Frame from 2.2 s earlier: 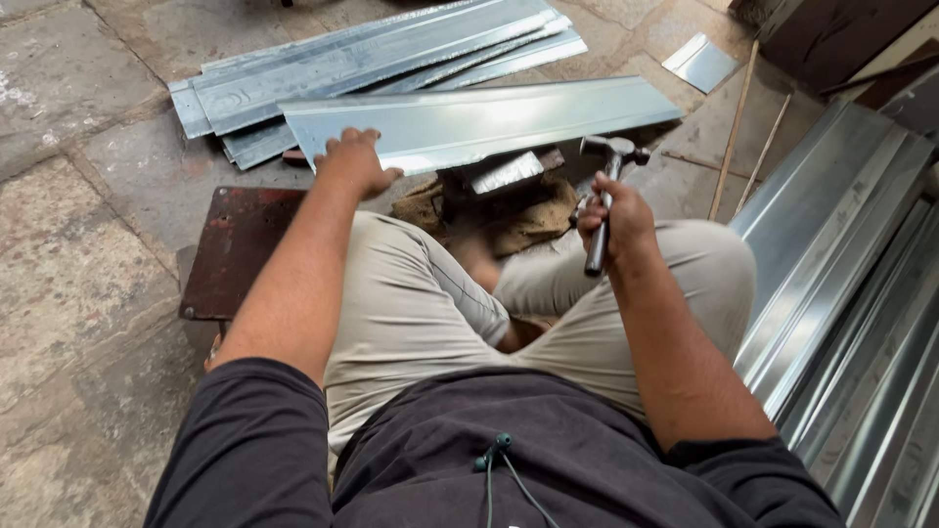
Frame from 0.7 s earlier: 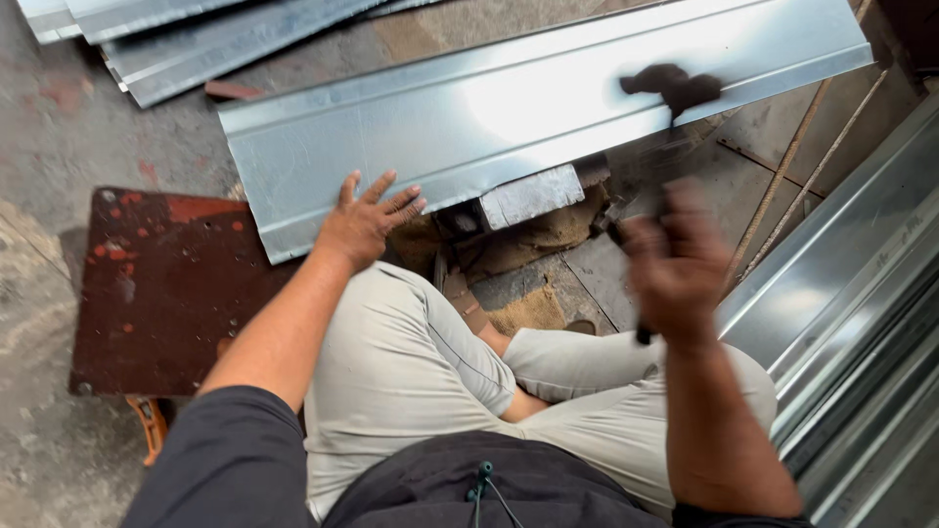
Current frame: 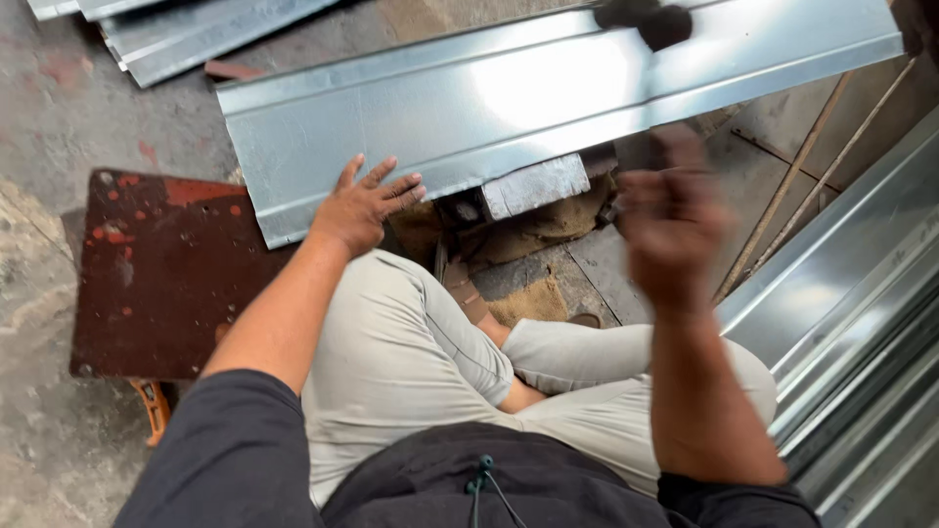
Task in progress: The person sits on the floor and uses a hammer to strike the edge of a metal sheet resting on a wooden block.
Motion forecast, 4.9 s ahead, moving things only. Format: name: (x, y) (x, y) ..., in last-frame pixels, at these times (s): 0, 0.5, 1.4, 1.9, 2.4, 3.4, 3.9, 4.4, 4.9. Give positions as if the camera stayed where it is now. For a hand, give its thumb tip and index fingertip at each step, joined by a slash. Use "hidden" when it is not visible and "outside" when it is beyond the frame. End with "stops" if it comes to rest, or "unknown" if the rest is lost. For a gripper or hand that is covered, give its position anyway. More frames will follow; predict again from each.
ball-peen hammer with metal handle: (648, 110) (576, 184) (880, 248) outside (871, 152) (636, 166) (609, 178) (595, 203) (925, 261)
left hand: (370, 215)/(425, 189) (373, 206)/(400, 162) (391, 222)/(398, 164) (404, 217)/(395, 164) (390, 201)/(385, 156) (371, 211)/(372, 172) (376, 210)/(376, 174) (379, 212)/(379, 174) (399, 204)/(394, 183)
right hand: (640, 180)/(661, 142) (576, 219)/(588, 191) (666, 214)/(683, 184) (793, 223)/(783, 191) (768, 193)/(803, 154) (638, 218)/(642, 195) (609, 211)/(616, 193) (585, 226)/(586, 221) (806, 267)/(834, 219)

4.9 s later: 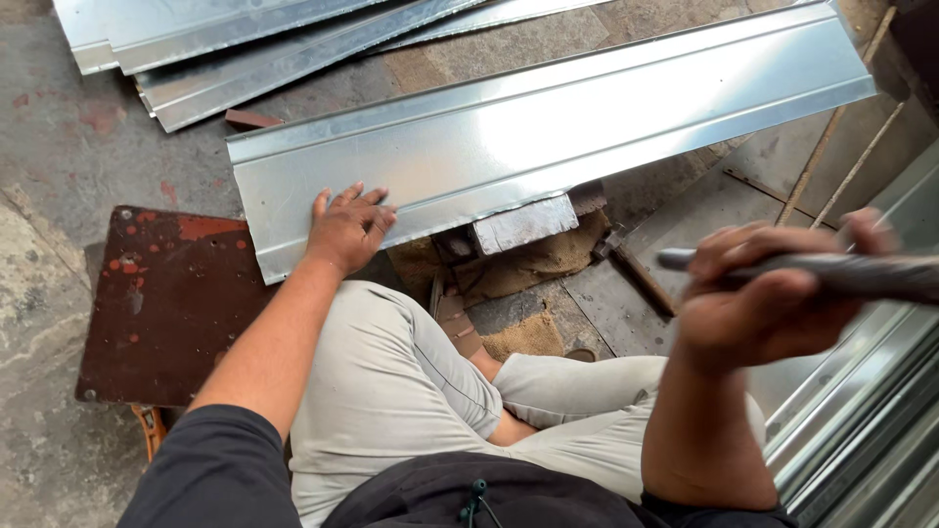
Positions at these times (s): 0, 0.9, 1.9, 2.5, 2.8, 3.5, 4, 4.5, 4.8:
long galvanized metal sheet: (543, 136) (534, 136) (533, 138) (529, 134) (532, 133) (531, 131) (531, 129) (528, 131) (518, 133)
ball-peen hammer with metal handle: (866, 276) (511, 240) (525, 243) (539, 225) (696, 253) (548, 227) (618, 229) (683, 243) (612, 177)
left hand: (396, 226)/(392, 206) (395, 222)/(373, 174) (395, 222)/(373, 174) (390, 224)/(368, 177) (389, 222)/(368, 175) (388, 224)/(367, 176) (388, 226)/(369, 178) (384, 229)/(367, 183) (381, 232)/(365, 185)
right hand: (762, 282)/(785, 238) (518, 263)/(516, 260) (537, 256)/(538, 253) (540, 251)/(538, 262) (625, 268)/(617, 238) (564, 245)/(558, 242) (595, 249)/(591, 242) (638, 256)/(619, 241) (607, 225)/(594, 227)

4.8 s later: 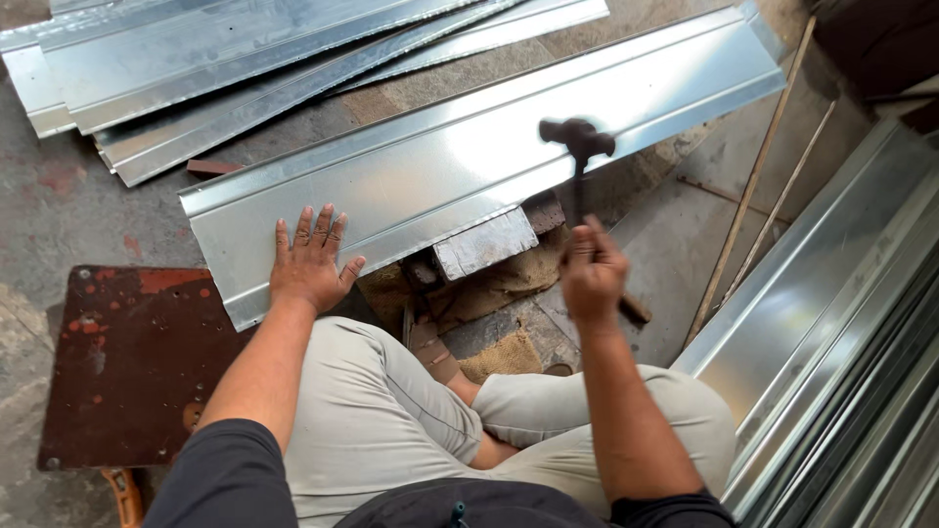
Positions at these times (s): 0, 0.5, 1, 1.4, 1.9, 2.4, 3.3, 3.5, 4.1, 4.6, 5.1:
long galvanized metal sheet: (487, 154) (485, 147) (491, 148) (487, 144) (447, 158) (429, 182) (409, 191) (411, 192) (404, 195) stops
ball-peen hammer with metal handle: (578, 191) (569, 208) (519, 234) (514, 241) (525, 242) (611, 228) (525, 252) (719, 390) (792, 379) (741, 305) (673, 222)
left hand: (361, 259)/(342, 214) (359, 259)/(337, 214) (362, 265)/(339, 220) (368, 155)/(336, 131) (430, 90)/(390, 102) (346, 121)/(308, 150) (336, 135)/(299, 166) (337, 136)/(301, 166) (331, 141)/(298, 176) (329, 138)/(296, 172) (325, 140)/(290, 175)
right hand: (577, 237)/(565, 239) (557, 248)/(557, 251) (527, 259)/(531, 239) (519, 266)/(527, 252) (527, 265)/(522, 259) (587, 255)/(587, 266) (527, 289)/(529, 290) (616, 361)/(601, 328) (735, 390)/(730, 342) (670, 331)/(650, 314) (651, 278)/(634, 270)

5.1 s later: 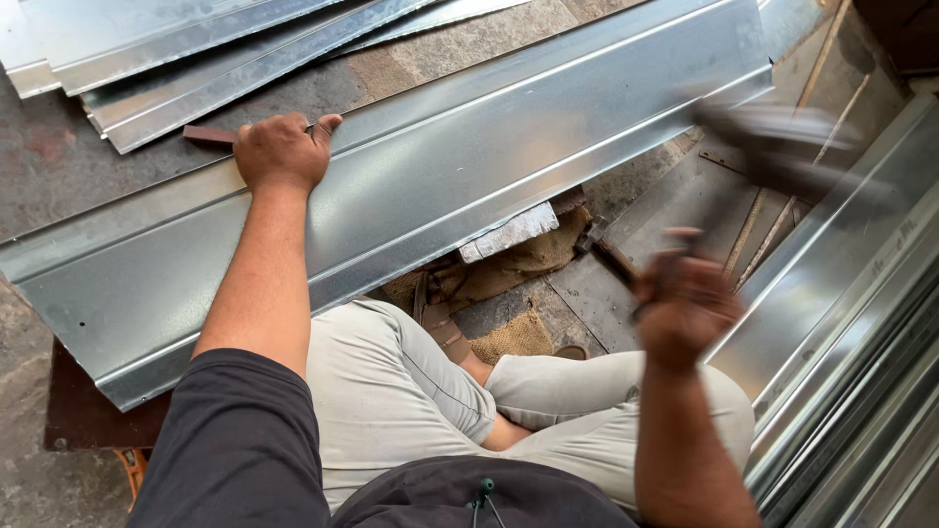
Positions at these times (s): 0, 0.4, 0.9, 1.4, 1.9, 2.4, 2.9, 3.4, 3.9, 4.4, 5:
long galvanized metal sheet: (420, 172) (418, 183) (424, 177) (420, 169) (420, 172) (426, 191) (443, 188) (438, 183) stops
ball-peen hammer with metal handle: (719, 217) (559, 237) (555, 248) (635, 258) (743, 264) (683, 278) (701, 285) (508, 280) (543, 278) (612, 312) (595, 289)
left hand: (342, 116)/(303, 153) (340, 119)/(304, 148) (334, 118)/(299, 141) (327, 120)/(291, 148) (326, 125)/(289, 156) (346, 135)/(315, 156) (375, 122)/(331, 154) (378, 118)/(333, 155) (372, 120)/(330, 152) (375, 122)/(331, 159) (367, 125)/(322, 162)
right hand: (691, 274)/(672, 265) (566, 268)/(560, 273) (572, 268)/(567, 270) (628, 267)/(607, 270) (682, 276)/(674, 253) (648, 312)/(637, 267) (676, 316)/(661, 293) (510, 298)/(516, 297) (518, 293)/(522, 292) (551, 293)/(547, 280) (551, 289)/(555, 273)

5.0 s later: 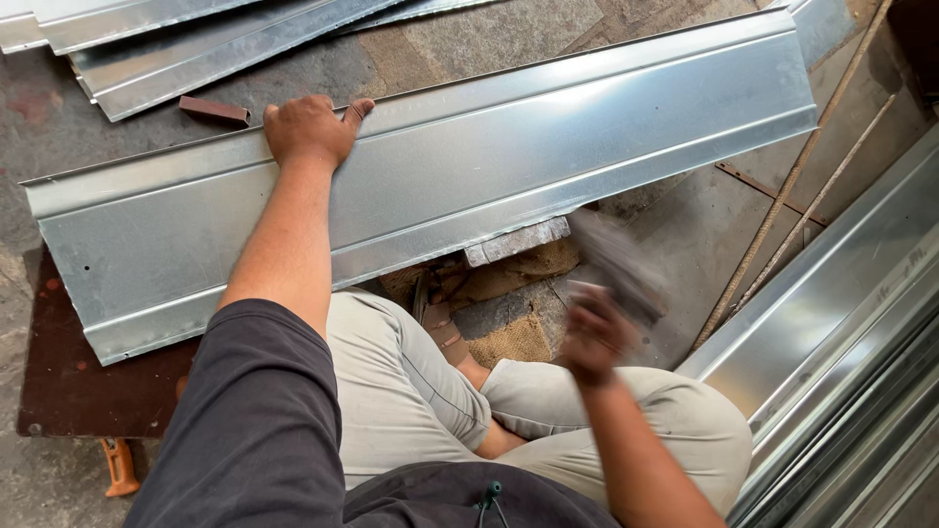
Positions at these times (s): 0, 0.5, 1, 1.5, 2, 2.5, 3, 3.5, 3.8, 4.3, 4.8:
long galvanized metal sheet: (440, 169) (433, 174) (438, 170) (436, 173) (429, 170) (428, 174) (404, 187) (402, 189) (408, 185) (399, 184) (392, 197)
ball-peen hammer with metal handle: (602, 293) (729, 376) (825, 379) (800, 297) (682, 242) (624, 226) (567, 244) (546, 250) (800, 312) (747, 252) (543, 256)
left hand: (375, 106)/(326, 142) (370, 105)/(322, 141) (360, 111)/(316, 143) (356, 113)/(312, 142) (345, 109)/(301, 139) (336, 117)/(295, 140) (331, 117)/(288, 136) (325, 125)/(281, 148) (323, 125)/(281, 147) (310, 124)/(268, 150) (302, 146)/(267, 156)
right hand: (557, 291)/(562, 274) (617, 317)/(625, 287) (739, 360)/(731, 313) (731, 332)/(736, 294) (672, 297)/(666, 264) (623, 269)/(614, 248) (571, 276)/(573, 261) (554, 271)/(557, 258) (719, 329)/(714, 279) (700, 299)/(688, 265) (549, 272)/(549, 274)

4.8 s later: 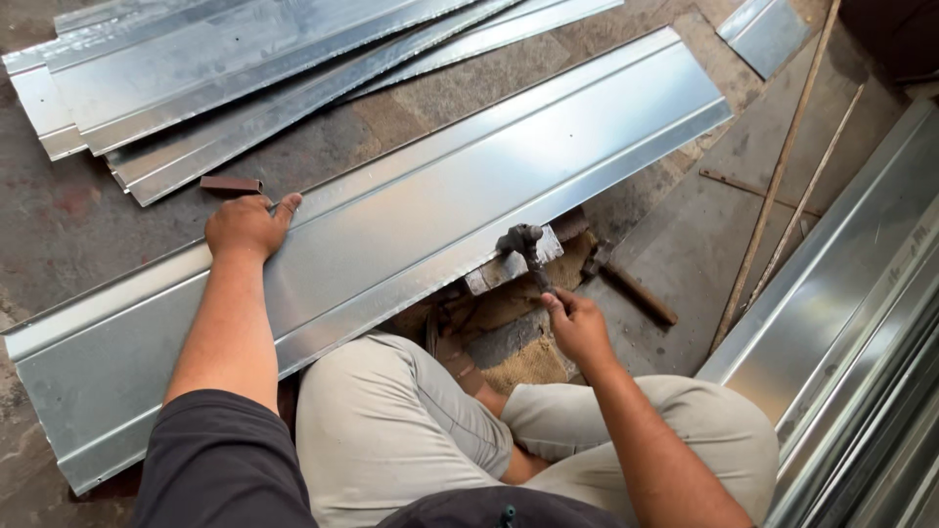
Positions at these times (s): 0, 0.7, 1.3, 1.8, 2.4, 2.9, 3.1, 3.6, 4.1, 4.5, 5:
long galvanized metal sheet: (389, 235) (386, 233) (363, 226) (355, 238) (348, 233) (346, 236) (347, 241) (347, 241) (342, 258) (340, 248) (331, 250)
ball-peen hammer with metal handle: (537, 274) (526, 285) (802, 325) (726, 272) (802, 327) (635, 238) (830, 380) (822, 317) (726, 250) (557, 266) (577, 264)
left hand: (300, 198)/(270, 211) (425, 128)/(387, 141) (396, 123)/(359, 152) (394, 132)/(361, 155) (390, 136)/(353, 168) (387, 140)/(352, 168) (388, 143)/(352, 176) (374, 149)/(339, 182) (362, 154)/(331, 177) (352, 154)/(320, 179) (338, 160)/(305, 183)
right hand: (544, 289)/(546, 291) (531, 298)/(529, 316) (837, 410)/(786, 326) (689, 316)/(666, 299) (784, 348)/(752, 300) (636, 274)/(620, 300) (766, 365)/(727, 321) (750, 327)/(708, 304) (679, 298)/(653, 301) (564, 285)/(566, 298) (581, 288)/(577, 293)

